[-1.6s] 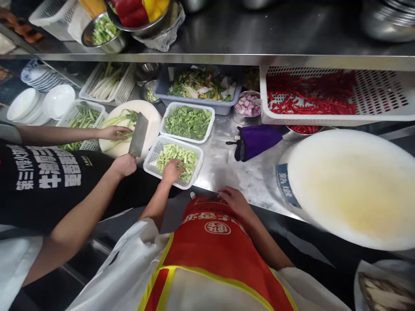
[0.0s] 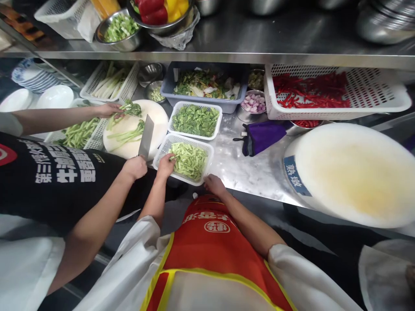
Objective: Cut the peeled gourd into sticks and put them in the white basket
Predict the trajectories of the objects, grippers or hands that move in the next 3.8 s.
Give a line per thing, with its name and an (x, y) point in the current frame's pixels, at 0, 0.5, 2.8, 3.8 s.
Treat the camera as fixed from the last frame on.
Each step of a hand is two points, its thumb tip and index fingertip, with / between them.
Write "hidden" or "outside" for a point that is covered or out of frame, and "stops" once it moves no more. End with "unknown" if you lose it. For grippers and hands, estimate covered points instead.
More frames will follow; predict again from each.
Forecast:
white perforated basket of red chilies: (331, 92) (331, 92) (287, 155) outside
left hand: (149, 170)/(145, 170) (193, 160)/(190, 160) (218, 163)/(215, 156) (251, 140)/(249, 120)
right hand: (204, 178)/(204, 183) (202, 178)/(202, 184) (325, 171)/(320, 168) (411, 190)/outside

